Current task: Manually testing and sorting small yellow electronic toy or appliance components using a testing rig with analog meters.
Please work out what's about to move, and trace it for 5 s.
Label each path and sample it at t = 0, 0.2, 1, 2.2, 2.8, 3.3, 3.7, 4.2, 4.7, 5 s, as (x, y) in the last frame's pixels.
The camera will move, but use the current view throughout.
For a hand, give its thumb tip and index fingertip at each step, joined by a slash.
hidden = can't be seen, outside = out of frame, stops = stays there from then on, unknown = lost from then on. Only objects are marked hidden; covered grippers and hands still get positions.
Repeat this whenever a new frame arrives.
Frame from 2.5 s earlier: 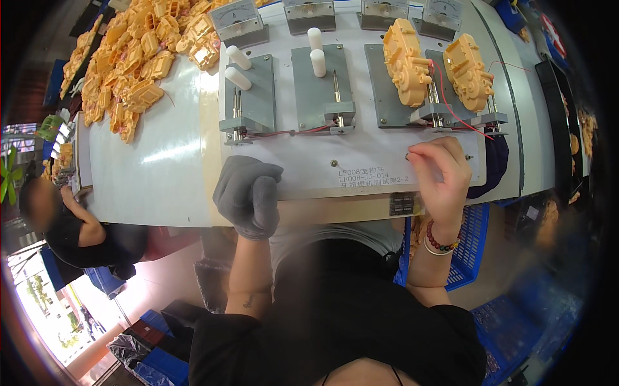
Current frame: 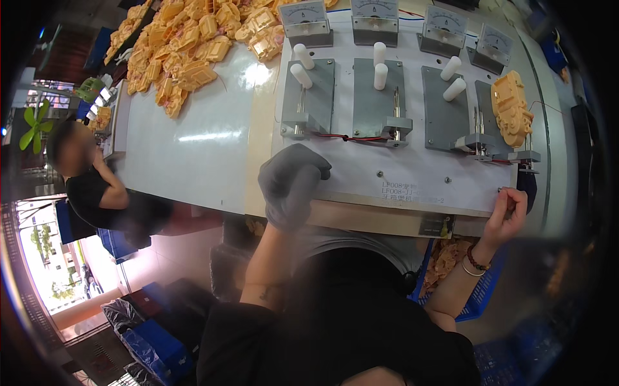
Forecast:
left hand: (311, 168)/(320, 169) (310, 167)/(318, 167) (283, 152)/(295, 156) (279, 149)/(292, 155) (280, 168)/(284, 168) (344, 167)/(343, 161) (347, 171)/(345, 164) (347, 169)/(345, 163) (341, 169)/(342, 165) (330, 168)/(333, 167)
right hand: (503, 190)/(504, 193) (503, 189)/(504, 191) (489, 184)/(492, 182) (490, 176)/(496, 181) (485, 187)/(489, 184) (513, 175)/(514, 174) (514, 178)/(514, 178) (516, 180)/(516, 179) (511, 183)/(511, 182) (503, 184)/(504, 184)

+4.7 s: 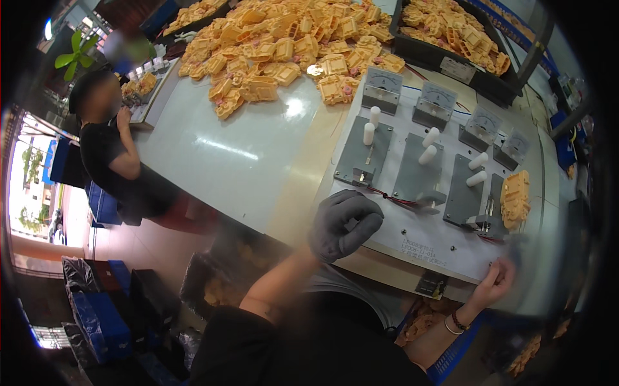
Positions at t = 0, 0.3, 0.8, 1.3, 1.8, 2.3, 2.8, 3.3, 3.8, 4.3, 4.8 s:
yellow plastic gearbox: (516, 199) (516, 199) (516, 199) (518, 180) hidden hidden hidden hidden hidden hidden hidden
yellow plastic gearbox: (259, 90) (259, 90) (259, 90) (259, 90) (259, 90) (258, 91) (280, 111) (261, 153) (289, 149) (311, 131) (375, 122)
left hand: (372, 220)/(374, 218) (364, 218)/(366, 217) (381, 219)/(390, 220) (518, 216)/(517, 192) (494, 21)/(482, 6) (262, 106)/(246, 82) (280, 121)/(277, 103) (223, 164)/(271, 130) (258, 138)/(290, 128) (289, 119)/(300, 99) (388, 136)/(382, 97)
right hand: (498, 262)/(498, 261) (492, 261)/(493, 262) (485, 255)/(496, 250) (489, 254)/(508, 246) (484, 260)/(510, 242) (466, 273)/(489, 260) (354, 234)/(375, 186) (354, 238)/(358, 197) (344, 235)/(342, 192) (343, 243)/(342, 192) (343, 245)/(344, 193)

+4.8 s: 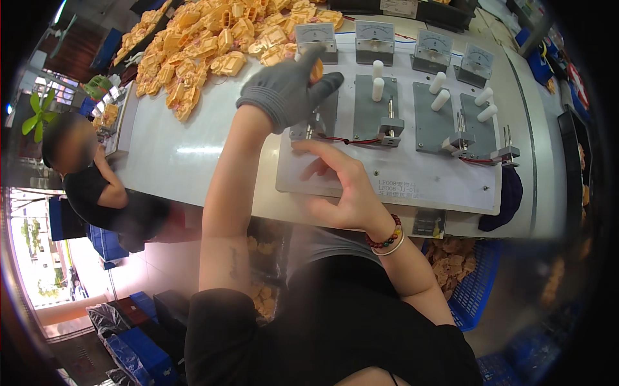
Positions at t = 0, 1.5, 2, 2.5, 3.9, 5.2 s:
yellow plastic gearbox: (313, 71) (307, 84) stops
yellow plastic gearbox: (228, 65) hidden (336, 63) (295, 70) (378, 89) (378, 89)
right hand: (314, 199)/(299, 147) (343, 167)/(355, 143) (348, 163)/(354, 139) (334, 177)/(337, 150) (461, 178)/(479, 146) (433, 192)/(445, 157)

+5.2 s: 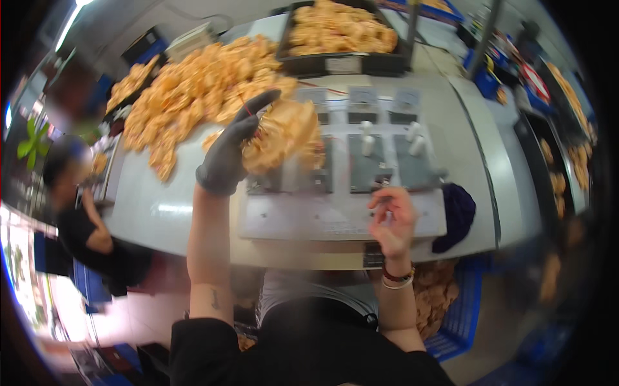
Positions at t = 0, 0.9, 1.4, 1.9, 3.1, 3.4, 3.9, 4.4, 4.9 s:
yellow plastic gearbox: (279, 135) (362, 142) stops
yellow plastic gearbox: hidden hidden (204, 143) (215, 204) (415, 141) (409, 140) stops
left hand: (262, 123)/(276, 94) (210, 118)/(211, 105) (181, 144)/(200, 125) (179, 219)/(234, 186) (401, 137)/(395, 115) (383, 219)/(379, 215) (232, 221)/(231, 221) (269, 216)/(262, 216) (318, 220)/(311, 219)
right hand: (369, 225)/(375, 192) (401, 240)/(423, 205) (416, 197)/(437, 175) (426, 198)/(438, 195) (421, 202)/(433, 192) (400, 195)/(424, 172) (415, 212)/(422, 211) (416, 216)/(422, 221) (361, 216)/(371, 220)

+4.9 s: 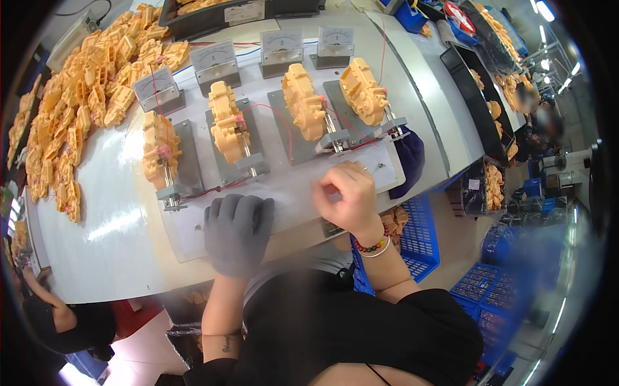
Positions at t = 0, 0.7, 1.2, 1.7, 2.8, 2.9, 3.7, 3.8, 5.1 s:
left hand: (264, 206)/(257, 208) (264, 208)/(258, 215) (264, 202)/(259, 206) (278, 201)/(268, 200) stops
right hand: (312, 187)/(326, 190) (316, 187)/(331, 192) (319, 181)/(331, 180) (338, 174)/(345, 174) (338, 169)/(343, 169) (338, 168)/(344, 169) unknown

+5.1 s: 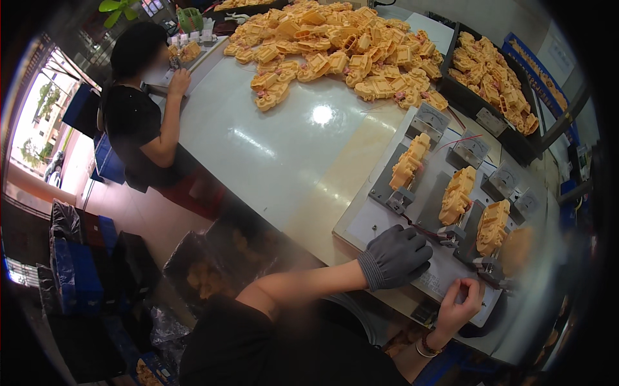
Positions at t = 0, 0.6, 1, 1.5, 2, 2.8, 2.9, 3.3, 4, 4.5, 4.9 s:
left hand: (423, 265)/(419, 256) (422, 266)/(418, 257) (417, 266)/(421, 256) (417, 263)/(420, 254) (415, 263)/(415, 255) (406, 260)/(413, 255) (405, 258)/(410, 252) (416, 267)/(416, 258) stops

